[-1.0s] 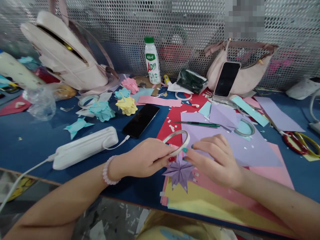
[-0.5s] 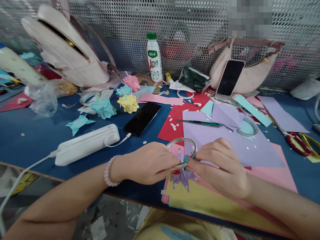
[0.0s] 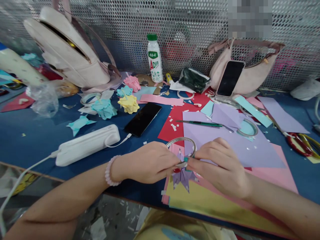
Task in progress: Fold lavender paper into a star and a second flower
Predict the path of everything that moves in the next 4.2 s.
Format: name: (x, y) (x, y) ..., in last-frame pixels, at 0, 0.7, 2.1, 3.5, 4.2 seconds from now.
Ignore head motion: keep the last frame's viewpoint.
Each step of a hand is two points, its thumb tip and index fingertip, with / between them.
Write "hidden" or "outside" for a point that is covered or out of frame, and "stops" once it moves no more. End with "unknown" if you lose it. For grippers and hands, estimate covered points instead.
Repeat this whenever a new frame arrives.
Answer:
white tape roll: (181, 151) (181, 151) (174, 142) stops
left hand: (177, 169)/(173, 169) (177, 168)/(173, 169) (180, 162)/(175, 159) (179, 159)/(176, 159) (177, 159)/(179, 160)
right hand: (191, 162)/(189, 165) (197, 164)/(189, 169) (190, 156)/(187, 161) (193, 156)/(190, 160) (195, 159)/(192, 166)

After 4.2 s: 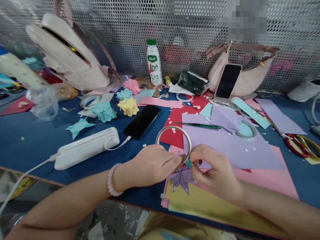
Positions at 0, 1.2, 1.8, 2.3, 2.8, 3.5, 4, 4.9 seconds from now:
white tape roll: (174, 144) (170, 139) (171, 136) (165, 124) (160, 121) (156, 120) (154, 117) (173, 138)
green craft knife: (201, 125) (201, 125) (196, 126) (200, 125) (201, 126) (196, 135) stops
left hand: (177, 162)/(178, 163) (176, 156)/(178, 153) (170, 146)/(167, 152) (173, 136)/(173, 144) (169, 133)/(166, 140) (166, 131)/(163, 137) (163, 129)/(159, 138) (181, 156)/(178, 156)
right hand: (194, 161)/(191, 169) (193, 154)/(192, 161) (203, 129)/(200, 126) (207, 127)/(203, 126) (208, 132)/(201, 127) (205, 139)/(200, 135) (208, 139)/(199, 135) (191, 151)/(190, 155)

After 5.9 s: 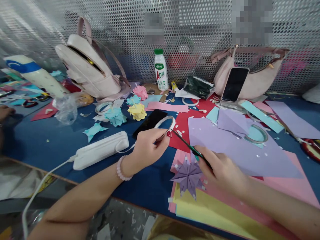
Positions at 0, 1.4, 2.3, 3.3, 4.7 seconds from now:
white tape roll: (165, 126) (155, 122) (180, 146) (182, 151) (179, 149)
green craft knife: (194, 150) (196, 147) (210, 133) stops
left hand: (167, 134)/(165, 144) (159, 132)/(156, 145) (188, 166)/(188, 162) (188, 170)/(187, 167) (186, 166)/(185, 164)
right hand: (201, 158)/(192, 152) (205, 157)/(196, 145) (199, 158)/(193, 162) (202, 165)/(203, 178) (194, 165)/(193, 166)

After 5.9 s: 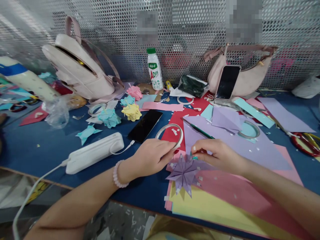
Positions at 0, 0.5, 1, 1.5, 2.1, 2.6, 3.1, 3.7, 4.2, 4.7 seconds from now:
left hand: (175, 150)/(174, 152) (176, 146)/(175, 147) (179, 151)/(178, 140) (181, 164)/(175, 167) (180, 172)/(175, 171) (177, 171)/(173, 174) (179, 155)/(174, 166) (191, 187)/(175, 191) (183, 175)/(170, 185) (182, 173)/(171, 186)
right hand: (193, 154)/(192, 159) (193, 155)/(194, 159) (194, 155)/(190, 161) (192, 176)/(185, 176) (191, 178)/(184, 180) (193, 180)/(181, 181) (193, 169)/(180, 172) (184, 186)/(191, 192) (190, 181)/(180, 183) (203, 150)/(200, 160)

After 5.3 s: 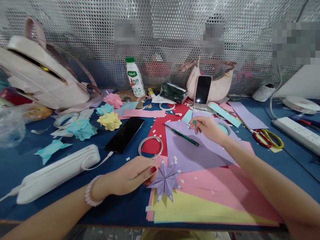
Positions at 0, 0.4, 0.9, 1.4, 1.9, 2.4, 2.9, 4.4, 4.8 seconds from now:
white tape roll: (150, 147) (150, 147) (153, 146) (152, 142) (149, 135) (142, 127) (139, 126) (153, 143) (154, 147)
green craft knife: (183, 135) (183, 135) (183, 135) (183, 135) (178, 128) (175, 134) (174, 134) (164, 139) (166, 141)
left hand: (156, 168)/(148, 184) (157, 156)/(149, 171) (157, 156)/(157, 153) (154, 151)/(155, 151) (153, 141)/(154, 145) (148, 134)/(150, 142) (146, 135)/(147, 144) (157, 157)/(157, 161) (159, 162)/(161, 162)
right hand: (194, 122)/(190, 126) (227, 108)/(225, 114) (234, 109)/(234, 111) (188, 132)/(187, 131) (190, 132)/(187, 131) (184, 134)/(180, 134) (183, 135)/(181, 136) (166, 155)/(163, 156) (170, 160)/(169, 162)

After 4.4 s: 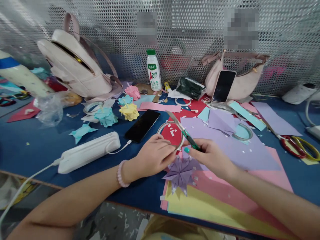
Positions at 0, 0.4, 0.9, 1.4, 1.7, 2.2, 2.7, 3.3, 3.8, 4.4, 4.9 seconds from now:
white tape roll: (170, 137) (172, 140) (162, 126) (152, 119) (150, 118) (146, 117) (148, 118) (171, 138) (169, 136) (169, 134) (169, 134)
green craft knife: (185, 133) (187, 136) (184, 139) (186, 143) (186, 144) (185, 147) (190, 136) (194, 129) stops
left hand: (175, 151)/(173, 155) (177, 156)/(178, 156) (162, 135)/(165, 142) (154, 128)/(157, 133) (153, 127)/(155, 137) (150, 128)/(149, 140) (151, 130)/(151, 141) (170, 148)/(167, 158) (169, 146)/(166, 155) (166, 143)/(166, 152) (167, 142)/(167, 149)
right hand: (184, 150)/(180, 150) (188, 155)/(187, 157) (193, 151)/(185, 150) (193, 149)/(183, 141) (192, 149)/(183, 142) (193, 154)/(184, 147) (195, 142)/(189, 134) (196, 144)/(184, 139) (193, 140)/(194, 147) (255, 103)/(251, 105) (269, 109)/(271, 106)

